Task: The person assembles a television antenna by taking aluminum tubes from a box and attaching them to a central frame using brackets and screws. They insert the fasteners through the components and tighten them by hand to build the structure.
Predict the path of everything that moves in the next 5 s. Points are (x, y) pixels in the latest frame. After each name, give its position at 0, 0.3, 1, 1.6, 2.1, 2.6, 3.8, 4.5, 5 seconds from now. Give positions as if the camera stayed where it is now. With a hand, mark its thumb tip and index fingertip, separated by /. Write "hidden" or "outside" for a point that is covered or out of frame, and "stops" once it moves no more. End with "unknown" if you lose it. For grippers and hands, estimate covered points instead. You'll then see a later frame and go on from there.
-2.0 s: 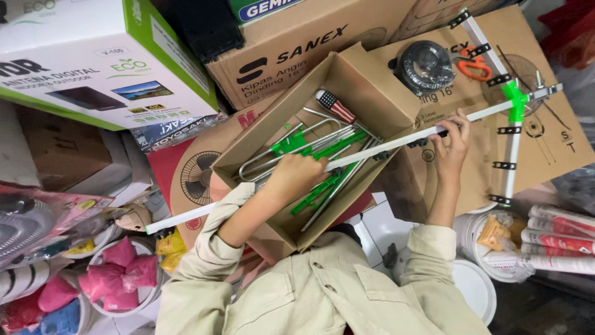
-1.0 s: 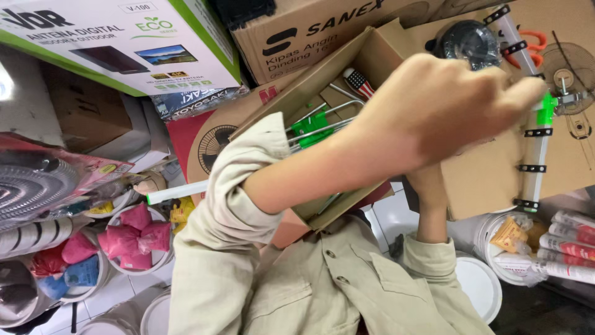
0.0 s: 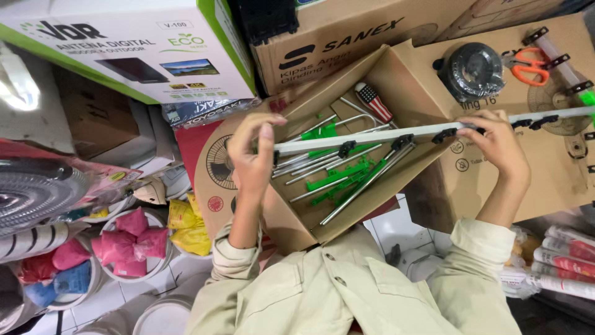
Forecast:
antenna frame with black brackets and green joint: (456, 128) (469, 124) (483, 113) (487, 116) (519, 123) (513, 124) (470, 128) (470, 134) (476, 131)
left hand: (269, 125)/(277, 121) (306, 152)/(311, 142) (323, 151)/(327, 145) (331, 157)/(333, 151) (318, 142)/(324, 143) (328, 149)/(332, 148) (327, 179)/(335, 150) (333, 174)/(335, 150) (332, 172)/(339, 151)
right hand: (460, 134)/(457, 123) (476, 133)/(475, 121) (398, 143)/(408, 124) (411, 138)/(435, 127) (436, 121)/(447, 128) (434, 128)/(443, 135) (384, 185)/(374, 175) (348, 179)/(336, 173) (339, 184)/(336, 168)

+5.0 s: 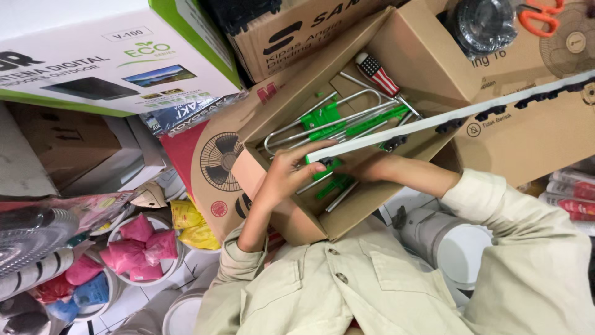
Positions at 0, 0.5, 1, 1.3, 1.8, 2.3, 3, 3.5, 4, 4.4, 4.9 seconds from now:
antenna frame with black brackets and green joint: (483, 107) (481, 109) (480, 110) (482, 110) (483, 117) (483, 119) (484, 121) (482, 120) (484, 120) (480, 123) (483, 117)
short aluminum tube: hidden hidden (340, 192) (355, 179) (396, 139) (348, 169) (367, 165) (349, 171) (346, 167) (339, 170) (335, 164)
left hand: (326, 168)/(331, 143) (328, 168)/(333, 143) (326, 169)/(331, 143) (318, 160)/(325, 144) (316, 161)/(325, 144) (318, 166)/(326, 148) (321, 178)/(327, 148) (327, 187)/(328, 148) (323, 186)/(329, 149) (322, 181)/(326, 145) (329, 173)/(322, 147)
right hand: (334, 170)/(329, 152) (340, 172)/(330, 167) (337, 167)/(334, 154) (361, 179)/(348, 170) (381, 154)/(390, 135) (342, 183)/(351, 158) (353, 175)/(361, 163) (342, 173)/(346, 164) (340, 174)/(346, 164) (337, 175)/(339, 158) (331, 169)/(337, 141)

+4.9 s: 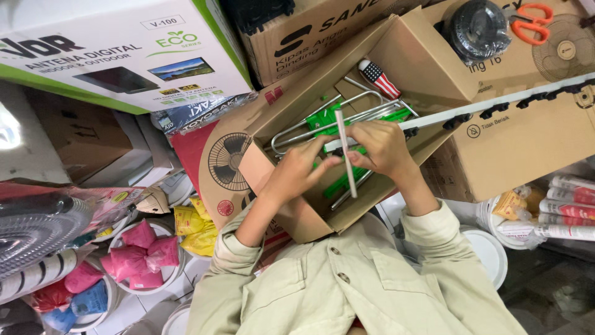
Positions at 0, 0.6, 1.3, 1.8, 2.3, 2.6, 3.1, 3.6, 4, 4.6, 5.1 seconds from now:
antenna frame with black brackets and green joint: (486, 104) (507, 105) (517, 98) (516, 102) (536, 90) (545, 89) (553, 86) outside outside outside outside
short aluminum tube: (346, 154) (372, 143) (535, 102) (521, 113) (525, 108) (515, 114) (522, 109) outside outside (541, 94) (538, 97)
left hand: (340, 162)/(334, 137) (337, 159)/(340, 139) (334, 151)/(340, 137) (349, 138)/(360, 122) (482, 125)/(491, 88) (495, 107)/(482, 99) (499, 102)/(480, 96) (534, 80)/(517, 82) (518, 82)/(500, 88) (513, 88)/(497, 91) (517, 88)/(500, 90)
right hand: (342, 157)/(348, 133) (373, 153)/(367, 146) (568, 82)/(558, 78) (543, 96)/(532, 88) (551, 95)/(543, 82) (532, 101)/(523, 90) (541, 96)/(525, 92) outside outside (558, 71)/(559, 67) (559, 74)/(557, 72)

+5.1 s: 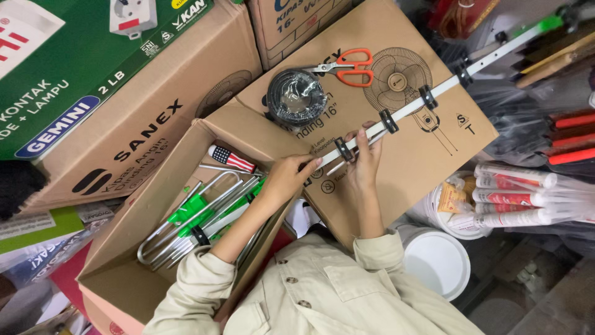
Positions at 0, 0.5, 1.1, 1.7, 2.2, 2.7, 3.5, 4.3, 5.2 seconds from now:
antenna frame with black brackets and green joint: (387, 123) (388, 123) (360, 144) (362, 145) (359, 145) (355, 150) (328, 177) (319, 191) (317, 191)
short aluminum tube: (357, 153) (358, 152) (366, 149) (379, 144) (369, 154) (304, 203) (281, 230) (220, 251) (224, 251)
left hand: (319, 162)/(317, 159) (318, 164)/(308, 150) (242, 227)/(228, 207) (228, 239)/(227, 216) (231, 231)/(239, 220) (237, 232)/(246, 220) (244, 244)/(259, 236) (220, 238)/(236, 254) (219, 262)/(228, 237)
right hand: (363, 129)/(365, 125) (364, 131)/(366, 125) (373, 127)/(374, 124) (380, 127)/(383, 121) (383, 134)/(391, 122) (297, 204)/(295, 192) (286, 217)/(278, 222) (208, 237)/(215, 240) (204, 250)/(221, 240)

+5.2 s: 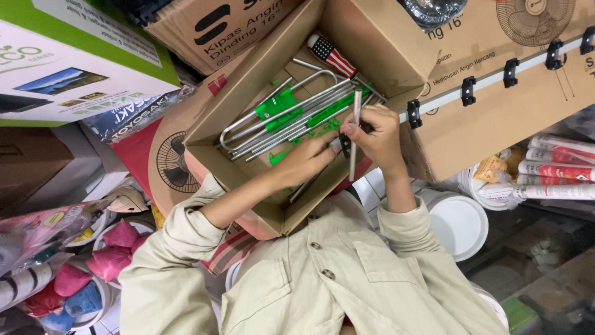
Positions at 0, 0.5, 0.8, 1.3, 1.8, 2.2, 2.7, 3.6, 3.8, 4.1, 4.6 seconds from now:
antenna frame with black brackets and green joint: (510, 73) (508, 73) (508, 72) (509, 72) (509, 68) (514, 72) (507, 73) (469, 79) stops
short aluminum tube: (355, 136) (348, 139) (351, 138) (348, 139) (347, 138) (346, 138) (348, 142) (362, 175) (358, 171) (355, 172) (353, 169)
left hand: (338, 150)/(341, 130) (357, 165)/(338, 144) (355, 166)/(336, 154) (356, 167)/(339, 149) (356, 165)/(345, 141) (357, 163)/(351, 148) (352, 166)/(342, 145) (333, 126)/(331, 136) (333, 127)/(330, 135) (333, 127)/(332, 132) (332, 128)/(328, 130)
right hand: (338, 129)/(348, 125) (332, 127)/(344, 122) (344, 119)/(340, 124) (335, 121)/(346, 129) (333, 120)/(355, 136) (330, 118)/(348, 132) (335, 122)/(354, 138) (356, 172)/(355, 171) (351, 169)/(350, 168) (349, 169)/(343, 172) (348, 168)/(343, 170)

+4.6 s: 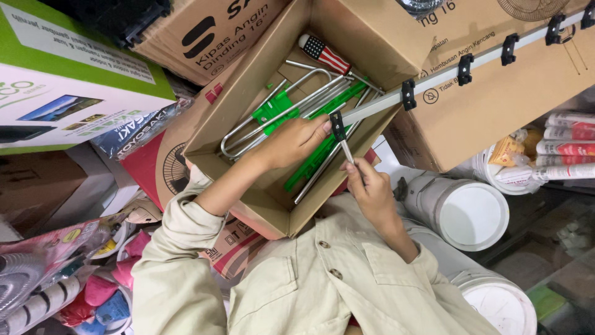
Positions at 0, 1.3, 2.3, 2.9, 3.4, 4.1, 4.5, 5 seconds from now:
left hand: (329, 127)/(325, 130) (327, 124)/(321, 129) (333, 136)/(330, 133) (331, 140)/(331, 134) (332, 143)/(327, 139) (333, 144)/(327, 137) (338, 150)/(329, 142) (332, 142)/(328, 133)
right hand: (349, 167)/(344, 169) (343, 168)/(344, 157) (343, 163)/(340, 159) (354, 159)/(338, 166) (355, 161)/(341, 171) (348, 170)/(340, 165) (358, 163)/(350, 173) (342, 169)/(337, 169)

